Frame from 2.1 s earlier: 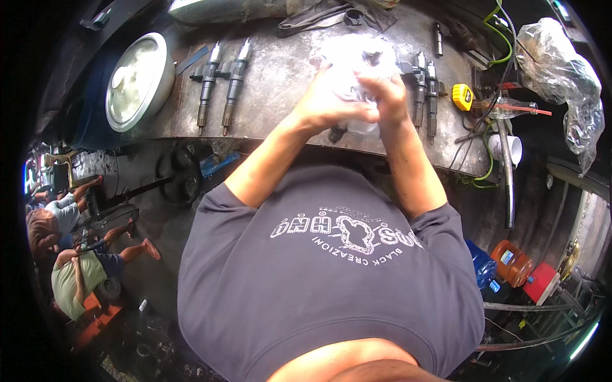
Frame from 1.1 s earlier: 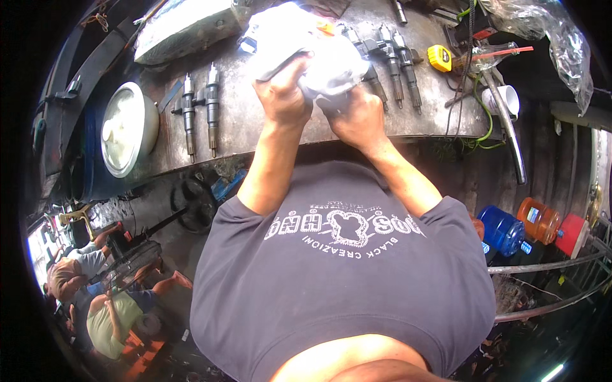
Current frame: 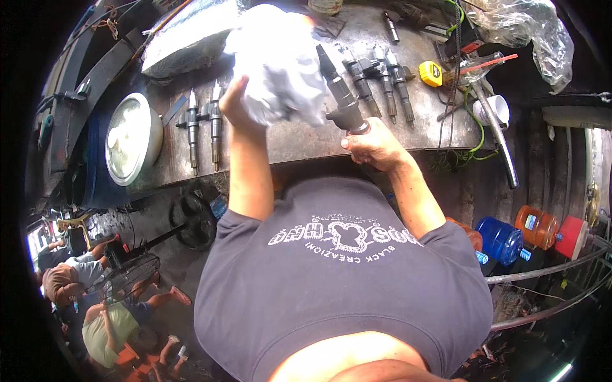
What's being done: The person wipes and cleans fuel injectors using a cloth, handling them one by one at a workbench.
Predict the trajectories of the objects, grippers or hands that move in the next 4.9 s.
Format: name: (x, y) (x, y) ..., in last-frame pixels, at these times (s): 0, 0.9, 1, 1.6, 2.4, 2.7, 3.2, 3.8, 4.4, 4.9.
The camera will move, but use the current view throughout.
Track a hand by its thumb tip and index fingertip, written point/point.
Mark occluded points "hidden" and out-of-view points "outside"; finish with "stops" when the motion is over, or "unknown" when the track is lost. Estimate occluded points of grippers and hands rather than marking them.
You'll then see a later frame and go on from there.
white cloth: (275, 65) (258, 84) (273, 80) (320, 90) (317, 92) (322, 81) (311, 81) (264, 70) (301, 116) (303, 94)
dark metal fuel injector: (339, 91) (352, 94) (354, 92) (346, 111) (340, 118) (339, 112) (328, 101) (340, 98) (339, 80) (335, 85)
left hand: (241, 72)/(263, 43) (225, 81)/(225, 52) (266, 80)/(250, 50) (327, 83)/(325, 73) (317, 101)/(321, 91) (338, 84)/(335, 74) (303, 60)/(306, 46) (254, 57)/(259, 44) (336, 121)/(339, 116) (309, 91)/(312, 86)
right hand: (343, 145)/(352, 144) (368, 160)/(382, 159) (364, 159)/(378, 159) (339, 144)/(335, 128) (332, 156)/(326, 134) (336, 147)/(336, 137) (342, 140)/(347, 139) (353, 148)/(357, 149) (345, 145)/(362, 150) (347, 146)/(344, 132)

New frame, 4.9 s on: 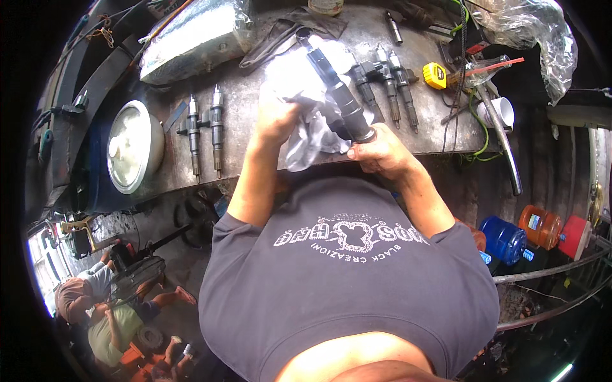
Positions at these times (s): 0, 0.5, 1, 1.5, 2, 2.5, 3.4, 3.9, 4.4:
white cloth: (306, 100) (323, 129) (297, 109) (311, 125) (324, 119) (323, 125) (332, 156) (325, 115) (307, 141)
dark metal fuel injector: (338, 91) (319, 107) (294, 88) (299, 105) (303, 93) (325, 98) (313, 134) (373, 71) (315, 92)
left hand: (312, 97)/(315, 92) (333, 146)/(335, 112) (298, 117)/(297, 99) (318, 137)/(313, 125) (322, 130)/(314, 119) (346, 139)/(340, 116) (331, 173)/(337, 153) (316, 139)/(307, 98) (306, 121)/(312, 104)
right hand: (351, 154)/(348, 138) (354, 155)/(342, 142) (337, 129)/(328, 111) (353, 139)/(333, 130) (375, 142)/(359, 121) (343, 155)/(332, 141) (357, 163)/(340, 149) (365, 134)/(352, 125) (344, 160)/(336, 152)

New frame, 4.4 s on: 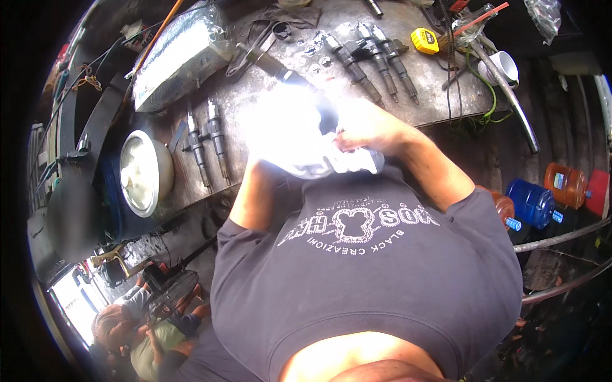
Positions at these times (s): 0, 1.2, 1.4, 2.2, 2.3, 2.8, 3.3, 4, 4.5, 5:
white cloth: (301, 134) (296, 112) (300, 124) (297, 119) (290, 112) (311, 127) (332, 168) (339, 176) (292, 153) (284, 146)
dark metal fuel injector: (298, 84) (282, 79) (298, 90) (289, 83) (281, 82) (299, 85) (292, 142) (340, 129) (278, 102) (279, 89)
left hand: (297, 114)/(300, 96) (305, 99)/(300, 70) (300, 100)/(305, 73) (286, 83)/(292, 80) (273, 81)/(285, 75) (302, 118)/(306, 106) (345, 150)/(340, 134) (348, 171)/(339, 154) (310, 154)/(303, 136) (309, 146)/(302, 124)
right hand: (342, 146)/(334, 139) (327, 124)/(322, 98) (328, 158)/(308, 139) (312, 155)/(294, 139) (313, 135)/(307, 120) (330, 140)/(327, 126) (374, 162)/(371, 131) (354, 140)/(351, 123) (300, 103)/(302, 104) (285, 91)/(296, 97)

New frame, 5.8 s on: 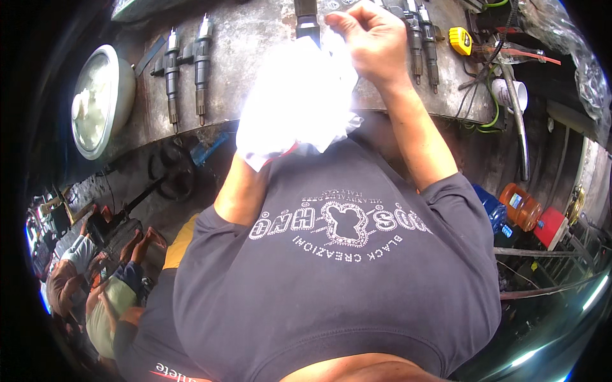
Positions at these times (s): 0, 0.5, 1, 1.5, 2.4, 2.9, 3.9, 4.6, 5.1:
white cloth: (298, 99) (296, 91) (272, 111) (298, 93) (268, 74) (319, 63) (317, 103) (321, 80) (287, 58)
dark metal fuel injector: (308, 36) (256, 48) (262, 61) (353, 38) (438, 27) (421, 38) (394, 64) (387, 40) (411, 52)
left hand: (320, 108)/(323, 75) (293, 91)/(307, 73) (291, 101)/(292, 80) (303, 88)/(304, 67) (291, 72)/(282, 50) (368, 85)/(371, 62) (341, 105)/(358, 77) (358, 84)/(358, 56) (290, 41)/(306, 20)
right hand: (337, 19)/(339, 25) (456, 89)/(431, 82) (340, 93)/(334, 84) (354, 29)/(338, 28) (495, 35)/(484, 25) (471, 33)/(454, 24) (425, 34)/(410, 27) (393, 31)/(383, 23) (441, 36)/(427, 27)

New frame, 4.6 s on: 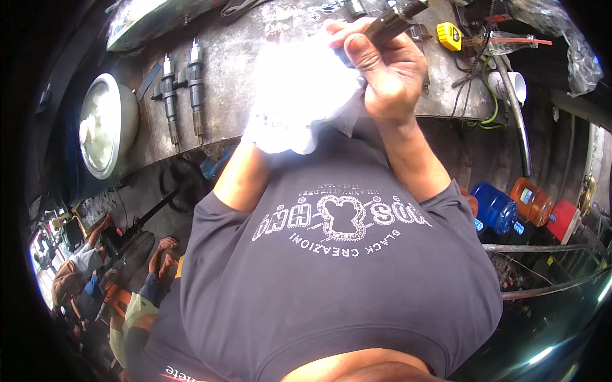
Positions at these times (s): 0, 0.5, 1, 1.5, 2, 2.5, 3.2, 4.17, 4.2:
white cloth: (304, 94) (274, 74) (311, 77) (305, 90) (311, 101) (302, 95) (286, 82) stops
dark metal fuel injector: (356, 48) (384, 56) (406, 61) (395, 61) (379, 47) (315, 46) (296, 49) stops
left hand: (341, 94)/(339, 66) (274, 57)/(288, 35) (337, 84)/(332, 55) (327, 91)/(322, 65) (355, 84)/(352, 63) (327, 84)/(329, 70) (314, 38)/(310, 47) (300, 47)/(304, 39) (295, 44)/(301, 38)
right hand: (360, 38)/(350, 31) (412, 35)/(397, 27) (422, 37)/(410, 37) (419, 33)/(401, 33) (367, 40)/(362, 35) (354, 79)/(358, 63) (335, 87)/(339, 67) (322, 90)/(308, 85) (323, 90)/(308, 87)

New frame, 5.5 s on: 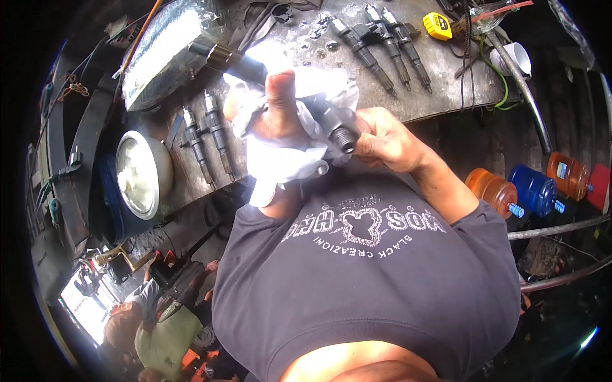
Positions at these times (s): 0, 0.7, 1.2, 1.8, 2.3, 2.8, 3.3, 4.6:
white cloth: (287, 129) (305, 134) (286, 103) (284, 93) (230, 110) (248, 116) (240, 140) (281, 124)
dark metal fuel injector: (287, 91) (337, 54) (344, 102) (339, 101) (344, 123) (363, 110) (370, 116) (383, 96)
left hand: (296, 83)/(311, 77) (297, 131)/(325, 80) (264, 85)/(290, 87) (312, 77)/(294, 39) (153, 83)/(215, 37) (261, 109)/(269, 60) (268, 125)/(293, 94) (307, 81)/(310, 68)
right hand: (347, 141)/(345, 144) (358, 126)/(357, 100) (367, 144)/(358, 130) (357, 142)/(346, 124) (373, 162)/(367, 149) (384, 158)/(375, 145) (405, 158)/(394, 145) (415, 119)/(410, 111)

